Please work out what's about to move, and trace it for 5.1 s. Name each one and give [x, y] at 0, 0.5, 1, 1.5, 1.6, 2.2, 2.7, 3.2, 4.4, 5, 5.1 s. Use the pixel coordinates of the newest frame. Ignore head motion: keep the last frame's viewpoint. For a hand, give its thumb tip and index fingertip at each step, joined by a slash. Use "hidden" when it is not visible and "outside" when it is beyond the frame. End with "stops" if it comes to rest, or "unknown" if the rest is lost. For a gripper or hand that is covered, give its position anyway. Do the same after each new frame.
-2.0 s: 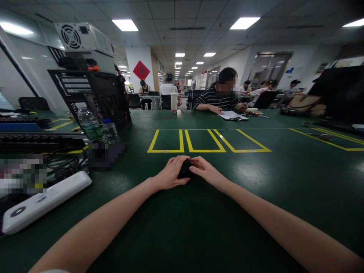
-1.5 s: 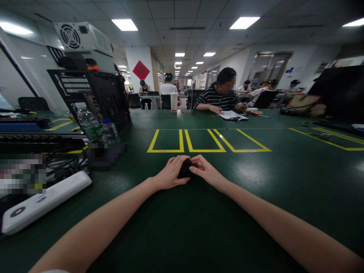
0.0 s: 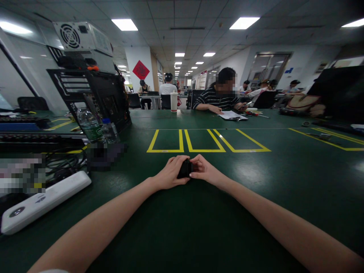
black computer mouse: [184, 169] [184, 169] [183, 166] [182, 163] [182, 163] [173, 178] [63, 224] [124, 190] [184, 173] stops
black mouse shell piece: hidden hidden [194, 167] [201, 173] [202, 174] [188, 178] [80, 223] [135, 186] hidden hidden hidden
left hand: [189, 179]/[192, 159] [189, 179]/[192, 159] [189, 175]/[189, 156] [188, 173]/[186, 157] [188, 173]/[186, 157] [179, 191]/[180, 167] [73, 231]/[81, 202] [134, 197]/[135, 174] [190, 183]/[192, 159] stops
right hand: [192, 175]/[192, 163] [192, 174]/[191, 164] [192, 172]/[192, 161] [202, 183]/[196, 165] [203, 185]/[196, 166] [184, 189]/[183, 175] [67, 231]/[83, 209] [132, 192]/[131, 182] [191, 171]/[187, 164] [190, 168]/[189, 165] [190, 168]/[189, 165]

